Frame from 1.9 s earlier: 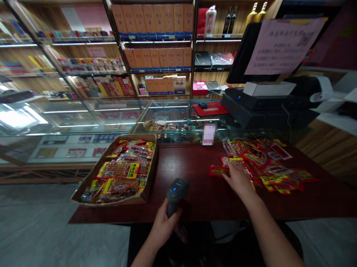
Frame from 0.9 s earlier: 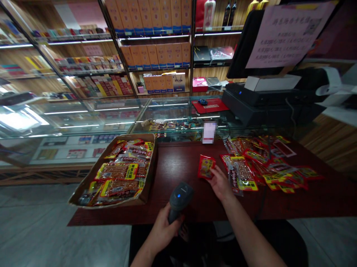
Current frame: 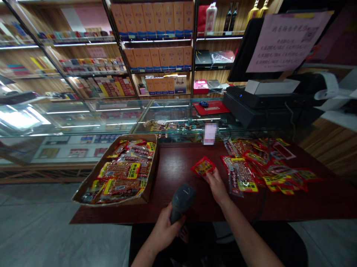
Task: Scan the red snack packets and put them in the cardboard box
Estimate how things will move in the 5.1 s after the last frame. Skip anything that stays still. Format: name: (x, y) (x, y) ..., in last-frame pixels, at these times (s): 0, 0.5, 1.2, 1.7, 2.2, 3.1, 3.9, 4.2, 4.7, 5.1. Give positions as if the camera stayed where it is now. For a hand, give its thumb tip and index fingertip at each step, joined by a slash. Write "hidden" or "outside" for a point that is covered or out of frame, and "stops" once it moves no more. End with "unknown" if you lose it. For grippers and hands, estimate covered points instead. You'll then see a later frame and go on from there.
small red snack packet: (204, 166) (155, 147) (125, 155) stops
slim clear snack packet: (234, 179) (234, 179) (232, 176) (212, 175) (210, 176) (203, 175) (172, 166) (137, 157) hidden hidden
yellow-ended snack stick packet: (244, 174) (244, 174) (244, 174) (244, 174) (244, 174) (244, 174) (244, 174) (244, 174) (228, 169) (210, 170)
left hand: (186, 217)/(185, 208) (184, 214)/(181, 198) (183, 211)/(180, 204) (184, 214)/(181, 204) (186, 215)/(183, 210) (184, 215)/(183, 207) (185, 212)/(182, 199) stops
right hand: (206, 171)/(207, 166) (157, 146)/(158, 144) (235, 179)/(241, 176) (218, 181)/(216, 176) (216, 181)/(213, 176) (214, 179)/(209, 174) (180, 169)/(178, 162) (144, 173)/(144, 161) (228, 178)/(232, 174) (218, 176)/(222, 169)

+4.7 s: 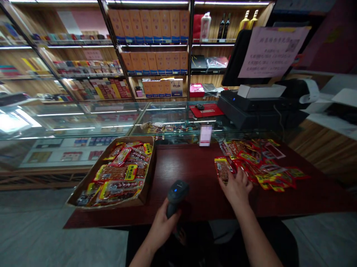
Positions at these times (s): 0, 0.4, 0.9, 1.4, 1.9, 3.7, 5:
yellow-ended snack stick packet: (223, 169) (206, 170) (206, 172) (207, 172) (122, 176) hidden hidden
red snack packet with clear window: hidden (222, 163) (222, 163) (222, 163) (222, 163) (202, 165) (199, 169)
left hand: (182, 209)/(178, 200) (182, 212)/(179, 202) (181, 214)/(180, 209) (182, 215)/(181, 205) (181, 211)/(179, 201) (185, 209)/(179, 202) (186, 214)/(184, 209)
right hand: (223, 178)/(227, 174) (214, 177)/(218, 170) (212, 179)/(213, 173) (210, 179)/(212, 172) (135, 171)/(140, 154) (204, 167)/(205, 161) (202, 170)/(202, 159)

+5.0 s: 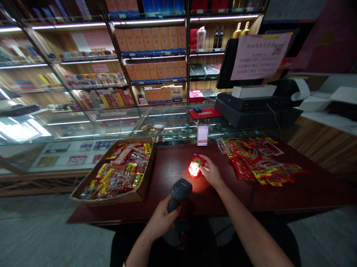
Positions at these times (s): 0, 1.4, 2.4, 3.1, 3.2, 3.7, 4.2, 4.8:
handheld barcode scanner: (180, 193) (176, 190) stops
red snack packet with clear window: (196, 165) (170, 159) (98, 186) stops
slim clear snack packet: (221, 146) (221, 146) (219, 145) (196, 166) (196, 167) (195, 169) (193, 171) (155, 158)
left hand: (182, 207)/(181, 204) (180, 205)/(178, 201) (179, 200)/(177, 198) (180, 202)/(177, 200) (179, 201)/(177, 200) (178, 199)/(175, 201) (178, 202)/(176, 202) (178, 201)/(176, 197)
right hand: (199, 166)/(199, 156) (171, 159)/(174, 149) (211, 151)/(215, 147) (203, 170)/(197, 164) (202, 171)/(196, 164) (202, 173)/(195, 167) (200, 175)/(193, 169) (156, 167)/(152, 156)

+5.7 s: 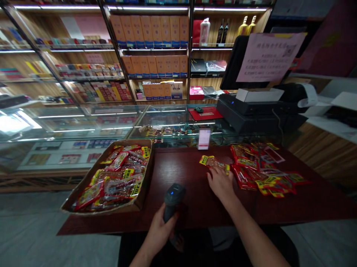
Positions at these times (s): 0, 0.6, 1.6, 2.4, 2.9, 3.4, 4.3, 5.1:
yellow-ended snack stick packet: (220, 168) (195, 176) (157, 161) (119, 175) (119, 175) (119, 175) hidden hidden
yellow-ended snack stick packet: (210, 161) (215, 170) (215, 170) (207, 166) (200, 172) (176, 163) (122, 174) (122, 174)
small red snack packet: hidden hidden hidden hidden hidden hidden (235, 169) (199, 175)
left hand: (180, 212)/(177, 209) (180, 218)/(178, 210) (179, 215)/(177, 204) (180, 216)/(176, 207) (180, 219)/(177, 217) (179, 216)/(177, 205) stops
right hand: (209, 172)/(208, 169) (203, 183)/(200, 170) (161, 166)/(160, 155) (209, 174)/(211, 166) (207, 177)/(203, 168) (179, 173)/(179, 159) (240, 168)/(247, 160) (204, 180)/(205, 173)

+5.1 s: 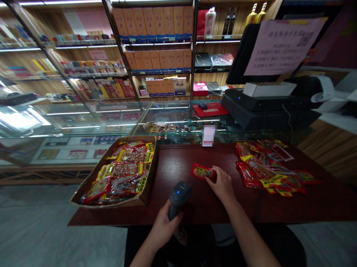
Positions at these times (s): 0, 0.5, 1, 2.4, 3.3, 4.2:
small red snack packet: (203, 172) (196, 176) (191, 163) (127, 162) stops
yellow-ended snack stick packet: hidden hidden hidden (204, 174) (203, 177) (131, 148)
right hand: (208, 177)/(209, 170) (203, 182)/(201, 170) (193, 170)/(195, 164) (210, 178)/(212, 168) (203, 176)/(203, 171) (226, 171)/(232, 165)

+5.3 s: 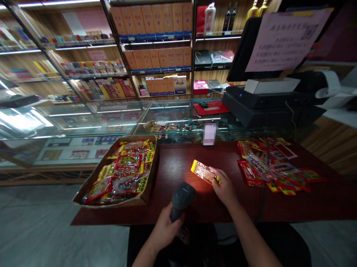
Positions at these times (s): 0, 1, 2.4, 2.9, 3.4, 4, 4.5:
yellow-ended snack stick packet: (205, 173) (140, 144) (130, 146) stops
slim clear snack packet: hidden hidden (216, 163) (207, 170) (204, 171) (136, 142) (131, 149)
left hand: (186, 214)/(185, 209) (185, 211)/(181, 200) (186, 212)/(182, 204) (186, 212)/(184, 207) (185, 213)/(184, 203) (184, 212)/(181, 201) (185, 210)/(181, 202)
right hand: (215, 179)/(209, 168) (143, 145)/(144, 133) (221, 170)/(220, 164) (216, 174)/(212, 170) (212, 175)/(209, 172) (143, 146)/(146, 138) (221, 172)/(228, 166)

